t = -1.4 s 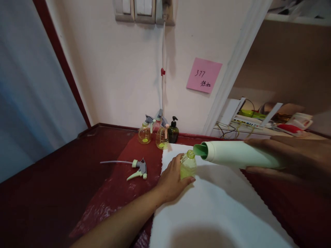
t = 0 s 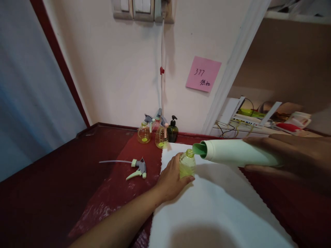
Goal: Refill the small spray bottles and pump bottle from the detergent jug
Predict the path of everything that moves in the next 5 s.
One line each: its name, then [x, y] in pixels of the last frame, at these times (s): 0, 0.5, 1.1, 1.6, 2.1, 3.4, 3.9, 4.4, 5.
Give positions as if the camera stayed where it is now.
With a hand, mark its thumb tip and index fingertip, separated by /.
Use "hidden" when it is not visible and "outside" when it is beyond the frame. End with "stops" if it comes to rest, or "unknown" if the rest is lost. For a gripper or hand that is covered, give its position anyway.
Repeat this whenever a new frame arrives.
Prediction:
pale green detergent jug: [246, 154] [246, 153] [246, 153] [246, 153] [241, 159] [236, 150] [244, 150] stops
yellow-green spray bottle: [187, 165] [187, 165] [187, 165] [187, 165] [186, 165] [185, 166] [196, 175] [205, 186] [202, 186]
left hand: [192, 178]/[184, 154] [193, 178]/[184, 154] [193, 178]/[184, 154] [193, 178]/[184, 153] [190, 174]/[183, 153] [190, 172]/[179, 150] [205, 190]/[192, 158] [207, 211]/[199, 162] [135, 163]/[139, 160]
right hand: [257, 165]/[247, 141] [258, 166]/[248, 141] [257, 166]/[247, 142] [256, 166]/[246, 141] [246, 161]/[244, 142] [264, 155]/[280, 146] [203, 196]/[208, 164] [204, 199]/[203, 167] [198, 200]/[200, 168]

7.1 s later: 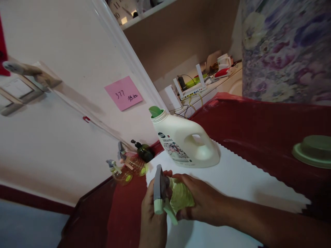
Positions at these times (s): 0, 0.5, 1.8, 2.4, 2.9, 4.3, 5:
yellow-green spray bottle: [180, 195] hidden [183, 200] [181, 202] [181, 206] stops
grey and green spray head: [161, 189] [159, 184] [153, 182] [158, 178] [157, 177] stops
left hand: [168, 190]/[163, 174] [171, 187]/[168, 177] [168, 186]/[163, 178] [172, 188]/[164, 177] [168, 184]/[165, 182] [163, 184]/[169, 180] [167, 187]/[167, 179]

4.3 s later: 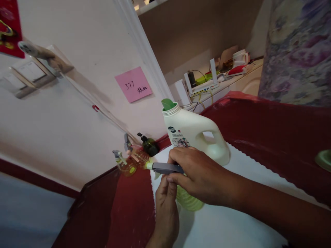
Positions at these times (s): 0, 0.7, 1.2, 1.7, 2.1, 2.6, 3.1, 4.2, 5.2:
yellow-green spray bottle: [189, 200] [191, 201] [188, 198] [190, 200] [190, 200] [189, 199] [184, 196] [212, 175] [219, 115]
grey and green spray head: [167, 168] [166, 168] [167, 168] [166, 168] [166, 168] [167, 168] [171, 169] [222, 118] [215, 97]
left hand: [172, 178]/[177, 174] [176, 181]/[174, 174] [169, 176]/[175, 169] [182, 182]/[173, 179] [177, 182]/[176, 177] [174, 179]/[176, 171] [168, 179]/[175, 168] [163, 177]/[171, 175] unknown
right hand: [172, 176]/[174, 173] [172, 174]/[174, 173] [172, 174]/[174, 172] [171, 175]/[174, 172] [172, 174]/[174, 172] [172, 174]/[173, 172] [183, 200]/[172, 156] [209, 199]/[202, 157] [215, 114]/[218, 111]

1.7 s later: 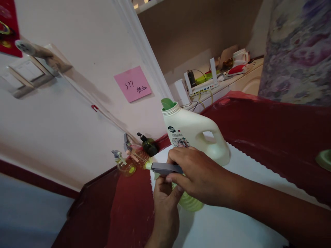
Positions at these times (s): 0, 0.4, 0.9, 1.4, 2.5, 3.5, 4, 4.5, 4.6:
yellow-green spray bottle: [190, 201] [190, 201] [189, 200] [184, 197] [212, 176] [219, 115] [219, 117] [220, 120] [220, 120]
grey and green spray head: [166, 168] [166, 169] [166, 168] [170, 169] [222, 118] [215, 96] [213, 99] stops
left hand: [182, 182]/[173, 179] [177, 182]/[176, 177] [174, 179]/[176, 171] [167, 179]/[175, 168] [162, 178]/[170, 175] unknown
right hand: [171, 176]/[174, 173] [172, 174]/[174, 172] [171, 175]/[173, 173] [182, 201]/[172, 157] [209, 200]/[202, 158] [215, 113]/[218, 111] [216, 115]/[219, 109] [221, 141]/[221, 122] [202, 178]/[194, 165]

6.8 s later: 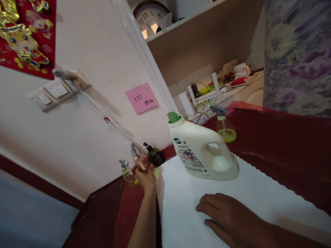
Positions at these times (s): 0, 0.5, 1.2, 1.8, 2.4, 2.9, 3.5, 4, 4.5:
yellow-green spray bottle: [150, 169] [170, 180] [206, 205] [205, 209] stops
grey and pink spray head: [136, 155] [146, 166] [184, 188] [193, 190] [177, 188] hidden hidden [143, 219] [146, 225]
left hand: [147, 162]/[144, 162] [170, 180]/[161, 167] [210, 223]/[198, 185] [183, 207]/[173, 182] [164, 196]/[169, 193] unknown
right hand: [209, 219]/[198, 216] [207, 198]/[199, 188] [208, 236]/[194, 182] [209, 234]/[194, 189] [208, 236]/[193, 186] [208, 234]/[193, 185] [207, 230]/[194, 186] stops

